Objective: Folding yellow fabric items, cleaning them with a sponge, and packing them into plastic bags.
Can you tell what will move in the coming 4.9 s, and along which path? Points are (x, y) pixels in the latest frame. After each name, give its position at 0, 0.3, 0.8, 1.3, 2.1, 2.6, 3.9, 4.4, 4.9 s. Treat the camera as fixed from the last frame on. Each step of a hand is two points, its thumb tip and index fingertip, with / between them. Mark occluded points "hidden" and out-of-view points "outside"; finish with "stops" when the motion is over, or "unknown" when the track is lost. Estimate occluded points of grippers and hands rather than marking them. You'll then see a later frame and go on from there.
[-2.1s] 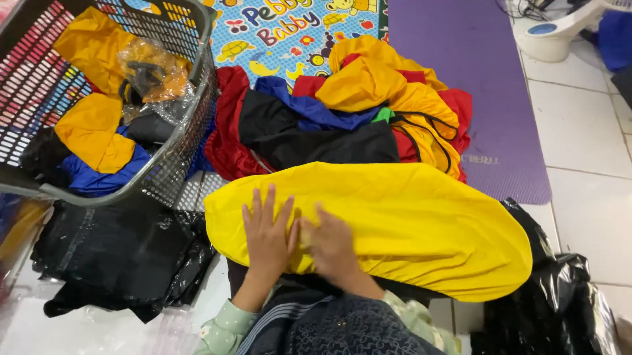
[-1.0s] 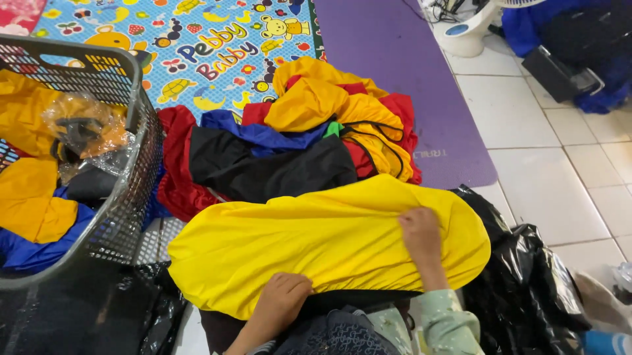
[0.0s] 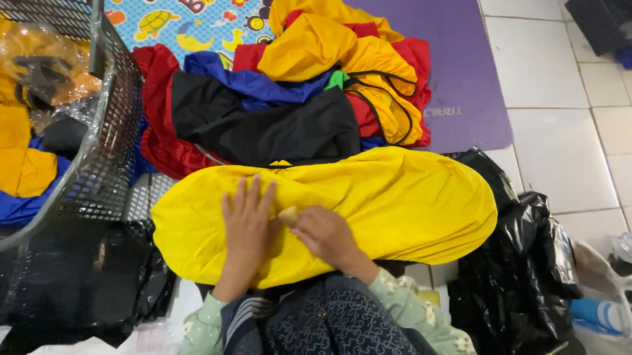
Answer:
yellow fabric cover with black trim: (324, 217) (336, 223) (346, 219) (331, 221) (327, 225) (323, 213) (327, 209) (333, 226) (325, 230)
worn yellowish sponge: (289, 215) (464, 167) (219, 207) (336, 204) (496, 201) (419, 204) (382, 195) (339, 236) (368, 203)
left hand: (278, 222)/(274, 183) (234, 203)/(210, 185) (208, 197)/(205, 187) (206, 195)/(205, 187) (203, 201)/(192, 188) (312, 239)/(309, 215) (300, 267)/(294, 265) (335, 241)/(323, 201) (328, 250)/(316, 210)
right hand: (292, 231)/(300, 230) (464, 179)/(468, 178) (225, 219)/(203, 213) (451, 172)/(456, 164) (487, 212)/(505, 200) (421, 210)/(421, 196) (381, 197)/(388, 209) (341, 256)/(333, 245) (366, 218)/(363, 202)

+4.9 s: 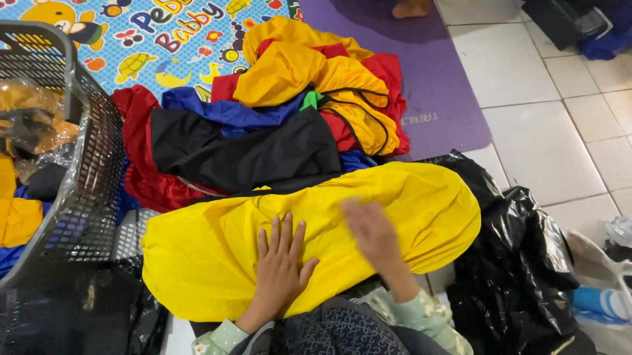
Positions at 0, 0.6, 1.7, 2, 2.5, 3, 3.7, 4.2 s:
yellow fabric cover with black trim: (311, 240) (307, 240) (306, 239) (302, 241) (300, 237) (306, 236) (301, 234) (288, 251)
worn yellowish sponge: (350, 207) (385, 171) (420, 164) (360, 206) (487, 182) (458, 180) (406, 189) (290, 249)
left hand: (317, 258)/(300, 221) (308, 256)/(306, 243) (303, 256)/(299, 253) (310, 258)/(304, 242) (301, 257)/(301, 247) (277, 223)/(283, 222) (262, 211)/(260, 204) (185, 252)/(171, 241)
right hand: (349, 222)/(344, 207) (383, 182)/(389, 168) (421, 174)/(416, 163) (360, 220)/(366, 201) (483, 186)/(504, 172) (453, 186)/(472, 175) (409, 195)/(408, 190) (296, 258)/(289, 237)

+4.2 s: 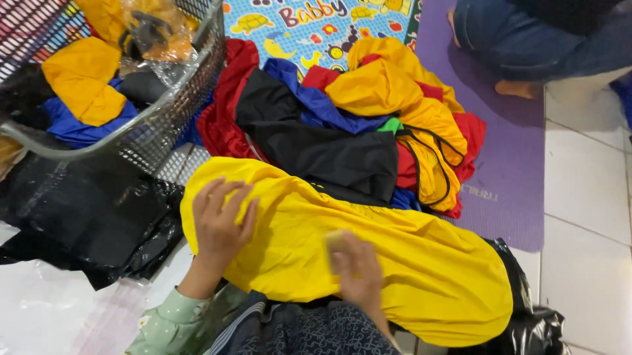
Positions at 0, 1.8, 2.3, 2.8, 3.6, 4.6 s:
yellow fabric cover with black trim: (346, 248) (356, 239) (356, 239) (356, 239) (371, 253) (367, 246)
worn yellowish sponge: (337, 247) (311, 234) (463, 267) (275, 247) (302, 261) (467, 282)
right hand: (337, 257)/(343, 236) (310, 238)/(316, 218) (465, 267)/(480, 260) (278, 248)/(272, 232) (305, 269)/(299, 255) (435, 277)/(457, 287)

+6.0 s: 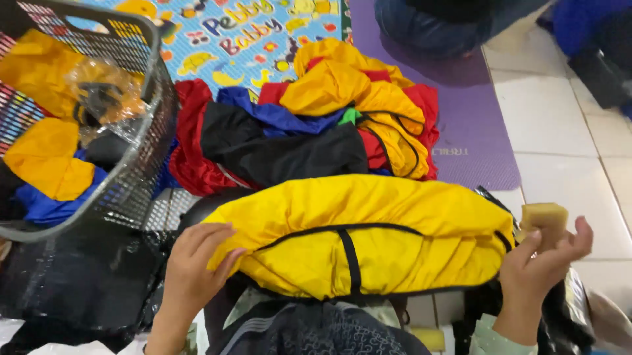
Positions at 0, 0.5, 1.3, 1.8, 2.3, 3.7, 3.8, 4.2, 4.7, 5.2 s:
yellow fabric cover with black trim: (355, 235) (350, 240) (336, 186) (341, 153) (331, 207) (323, 202) (327, 215) (317, 219) (317, 230) (321, 230)
worn yellowish sponge: (543, 221) (537, 219) (530, 216) (609, 217) (505, 268) (591, 263) (552, 274) (543, 281) (459, 235) (366, 240)
left hand: (242, 254)/(232, 238) (220, 257)/(230, 240) (115, 214)/(126, 157) (84, 178)/(81, 187) (171, 260)/(164, 254) (102, 251)/(98, 242) (130, 272)/(126, 266) (259, 284)/(264, 276) (334, 274)/(339, 262) (334, 279)/(335, 269)
right hand: (539, 240)/(572, 222) (481, 257)/(474, 247) (533, 221)/(541, 188) (592, 202)/(602, 218) (482, 264)/(486, 255) (566, 238)/(571, 231) (534, 255)/(540, 254) (525, 270)/(542, 257) (453, 239)/(459, 236) (371, 244)/(373, 238)

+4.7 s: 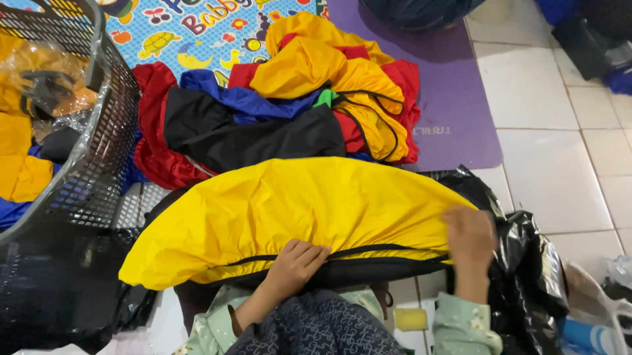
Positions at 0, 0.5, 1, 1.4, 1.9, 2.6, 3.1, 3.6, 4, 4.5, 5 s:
yellow fabric cover with black trim: (306, 215) (310, 215) (309, 214) (304, 221) (302, 223) (304, 222) (295, 220) (288, 217) (284, 215) (265, 221) (245, 229)
worn yellowish sponge: (450, 217) (356, 223) (332, 225) (332, 235) (267, 203) (283, 229) (170, 236) (98, 234) (208, 194) (306, 159) (309, 165)
left hand: (323, 259)/(328, 247) (323, 264)/(324, 254) (320, 269)/(319, 261) (319, 244)/(331, 218) (270, 201)/(262, 201) (279, 222)/(264, 222) (174, 231)/(161, 250) (103, 223)/(92, 245) (258, 265)/(254, 262) (251, 276)/(248, 261) (246, 281)/(246, 277)
right hand: (444, 221)/(451, 218) (360, 228)/(363, 222) (341, 232)/(345, 218) (323, 239)/(334, 223) (309, 248)/(325, 218) (307, 250)/(317, 220) (311, 250)/(323, 222) (317, 243)/(325, 220) (283, 258)/(279, 233) (306, 164)/(317, 167) (310, 176)/(319, 173)

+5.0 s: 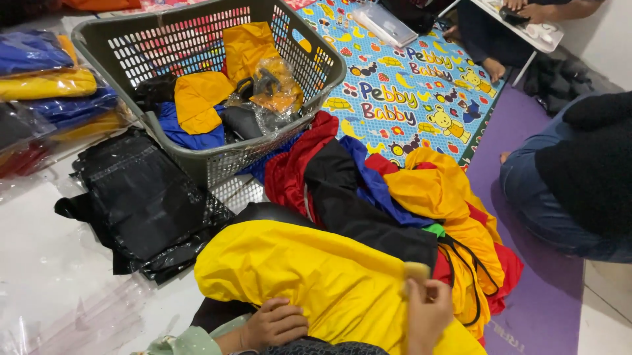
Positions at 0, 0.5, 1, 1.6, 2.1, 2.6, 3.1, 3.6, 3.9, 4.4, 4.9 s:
yellow fabric cover with black trim: (336, 286) (368, 301) (357, 295) (358, 295) (357, 303) (361, 300) (362, 305) (362, 301) stops
worn yellowish sponge: (417, 277) (400, 297) (366, 311) (377, 333) (356, 346) (387, 342) outside outside outside (369, 342) (382, 352)
left hand: (305, 329)/(308, 325) (318, 329)/(320, 316) (327, 340)/(337, 334) (328, 347)/(340, 341) (325, 351)/(333, 349) outside/(369, 352) outside outside outside outside outside
right hand: (411, 287)/(421, 290) (401, 305)/(411, 292) (369, 327)/(376, 303) (383, 345)/(387, 320) outside/(368, 330) outside/(404, 332) outside/(395, 347) outside/(435, 354) outside/(445, 351) (372, 352)/(384, 325) outside/(398, 338)

